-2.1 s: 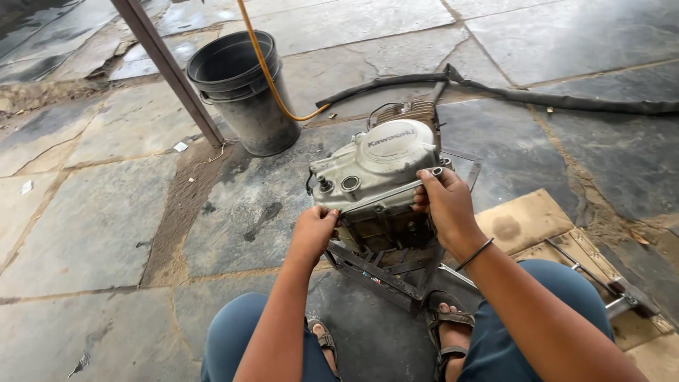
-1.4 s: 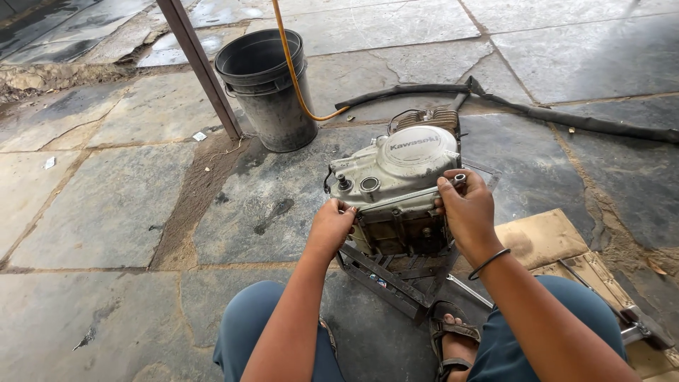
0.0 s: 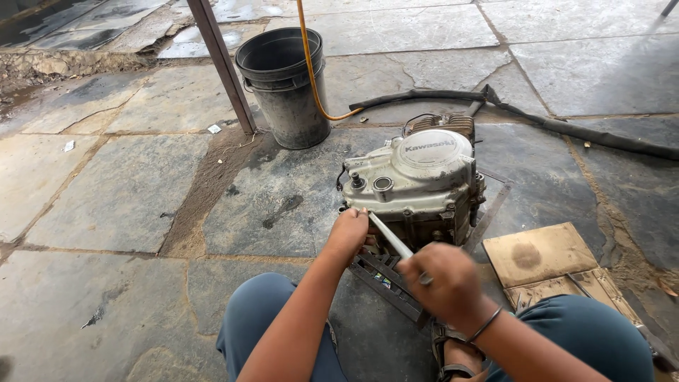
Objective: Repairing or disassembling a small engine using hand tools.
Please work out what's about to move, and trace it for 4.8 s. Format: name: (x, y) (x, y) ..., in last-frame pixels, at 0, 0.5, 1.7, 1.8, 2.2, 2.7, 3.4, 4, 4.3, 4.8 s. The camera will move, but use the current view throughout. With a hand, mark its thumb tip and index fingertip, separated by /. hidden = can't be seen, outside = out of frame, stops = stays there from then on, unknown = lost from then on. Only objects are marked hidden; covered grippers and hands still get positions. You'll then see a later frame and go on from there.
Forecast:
silver double-ended ring spanner: (395, 242) (359, 263) (370, 207) (367, 206) (443, 207) (444, 199) (341, 334) (430, 210) (429, 208) (407, 243)
left hand: (367, 211)/(370, 223) (373, 229)/(365, 229) (319, 185)/(330, 190) (316, 184)/(329, 189) (402, 206)/(414, 215) (345, 185)/(350, 189) (354, 187)/(352, 196) (367, 195)/(363, 199) (374, 207)/(369, 206) (374, 222)/(368, 215)
right hand: (401, 261)/(415, 265) (341, 320)/(354, 308) (414, 212)/(406, 229) (409, 213)/(404, 226) (437, 190)/(423, 206) (429, 192)/(420, 197) (332, 322)/(342, 314) (436, 197)/(413, 205) (437, 194)/(417, 205) (393, 231)/(385, 239)

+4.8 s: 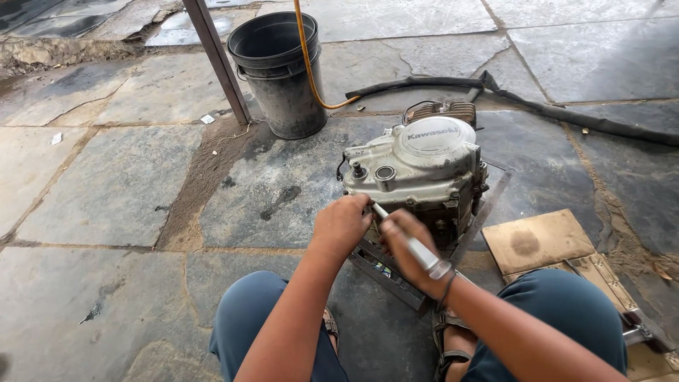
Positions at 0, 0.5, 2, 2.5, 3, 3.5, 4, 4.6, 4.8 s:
silver double-ended ring spanner: (403, 235) (384, 236) (424, 194) (414, 217) (377, 243) (427, 202) (368, 250) (381, 239) (371, 248)
left hand: (369, 214)/(363, 208) (371, 207)/(372, 196) (375, 209)/(366, 205) (369, 209)/(364, 201) (366, 205)/(364, 196) (376, 209)/(366, 205) (362, 218)/(367, 204) (370, 218)/(369, 203) (364, 215)/(364, 202)
right hand: (389, 224)/(381, 231) (368, 257)/(371, 251) (436, 181)/(424, 189) (416, 210)/(403, 216) (360, 246)/(369, 254) (430, 185)/(414, 194) (357, 261)/(360, 258) (363, 273)/(380, 279) (353, 289)/(366, 286)

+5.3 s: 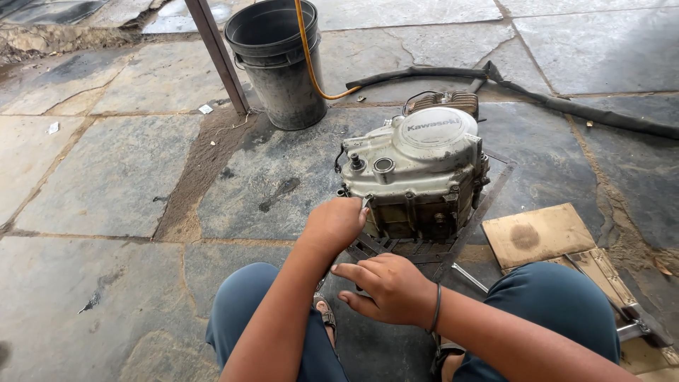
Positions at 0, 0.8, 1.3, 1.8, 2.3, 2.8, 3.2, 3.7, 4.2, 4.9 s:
silver double-ended ring spanner: (342, 244) (320, 199) (321, 189) (311, 195) (323, 181) (343, 174) (362, 197) (429, 192) (430, 196) (342, 251)
left hand: (365, 212)/(354, 214) (343, 202)/(352, 200) (339, 196)/(347, 194) (331, 199)/(341, 195) (336, 190)/(345, 189) (347, 175)/(346, 165) (352, 179)/(355, 173) (356, 181)/(342, 162) (353, 208)/(367, 189) (377, 212)/(370, 204)
right hand: (344, 296)/(338, 269) (370, 279)/(369, 267) (378, 288)/(378, 277) (392, 264)/(394, 254) (387, 263)/(388, 254) (383, 265)/(385, 255) (390, 235)/(389, 222) (425, 199)/(415, 174) (433, 207)/(406, 190) (356, 251)/(361, 226)

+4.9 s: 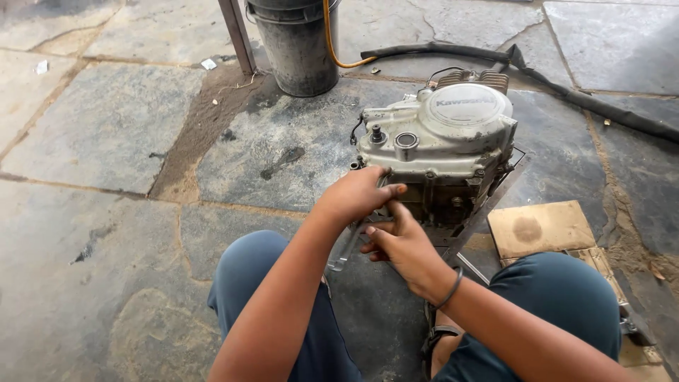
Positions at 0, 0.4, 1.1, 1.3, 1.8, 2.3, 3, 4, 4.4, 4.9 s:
silver double-ended ring spanner: (355, 225) (334, 186) (351, 132) (362, 184) (419, 166) (458, 161) (452, 164) (369, 222) (367, 217) (332, 197)
left hand: (395, 188)/(387, 180) (368, 194)/(393, 163) (359, 140)/(370, 118) (361, 140)/(340, 111) (363, 146)/(349, 139) (379, 162)/(386, 157) (377, 177)/(386, 166) (372, 191)/(387, 171) (382, 192)/(377, 202) (372, 178)/(365, 184)
right hand: (371, 226)/(377, 201) (365, 223)/(363, 213) (388, 194)/(388, 181) (371, 216)/(374, 170) (438, 165)/(428, 164) (497, 150)/(481, 156) (481, 155)/(466, 159) (363, 246)/(363, 240) (360, 243)/(361, 232) (371, 277)/(361, 259)

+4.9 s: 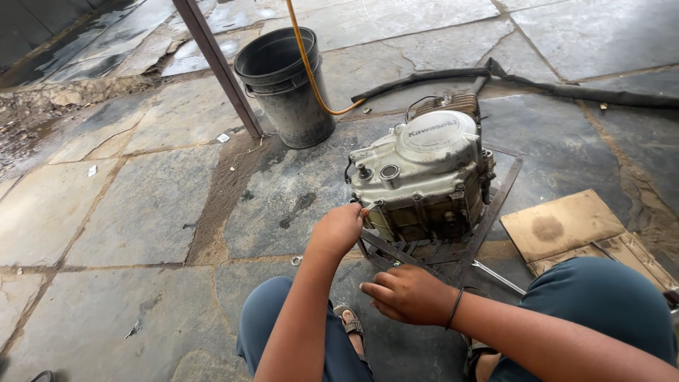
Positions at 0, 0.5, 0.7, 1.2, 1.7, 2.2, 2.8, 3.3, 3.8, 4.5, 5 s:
silver double-ended ring spanner: (331, 237) (334, 199) (332, 202) (355, 224) (447, 190) (439, 192) (368, 245) (422, 205) (442, 191) (428, 215) (376, 253)
left hand: (363, 213)/(359, 219) (360, 200)/(357, 197) (361, 199)/(353, 198) (344, 190)/(350, 198) (349, 183)/(356, 193) (378, 197)/(374, 209) (381, 216)/(370, 226) (349, 199)/(345, 200) (367, 209)/(380, 196) (366, 206)/(375, 199) (372, 212)/(374, 203)
right hand: (376, 305)/(363, 289) (379, 308)/(370, 294) (381, 310)/(372, 297) (380, 292)/(373, 267) (495, 167)/(468, 187) (484, 160)/(462, 189) (352, 264)/(367, 266) (459, 183)/(430, 203) (484, 163)/(453, 187) (448, 202)/(439, 214) (369, 257)/(368, 268)

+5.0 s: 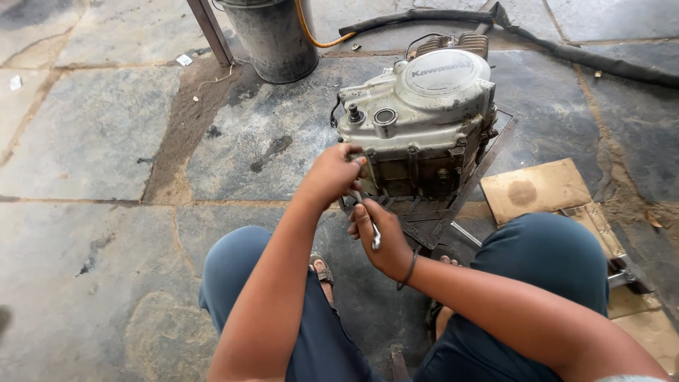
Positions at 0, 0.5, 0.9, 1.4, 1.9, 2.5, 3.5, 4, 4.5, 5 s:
silver double-ended ring spanner: (363, 207) (426, 175) (443, 157) (433, 153) (422, 159) (365, 221) (444, 199) (447, 220) (435, 149) (391, 175)
left hand: (362, 161)/(363, 152) (353, 155)/(347, 152) (356, 139)/(352, 136) (368, 150)/(367, 147) (364, 151)/(359, 155) (377, 156)/(369, 161) (397, 248)/(396, 262) (389, 221)/(387, 240) (371, 141)/(364, 148) (364, 151)/(366, 155)
right hand: (356, 211)/(353, 221) (442, 168)/(413, 181) (481, 132)/(443, 153) (462, 126)/(430, 149) (437, 142)/(419, 159) (350, 191)/(350, 202) (425, 247)/(421, 237) (417, 238)/(401, 221) (416, 154)/(393, 141) (398, 184)/(388, 155)

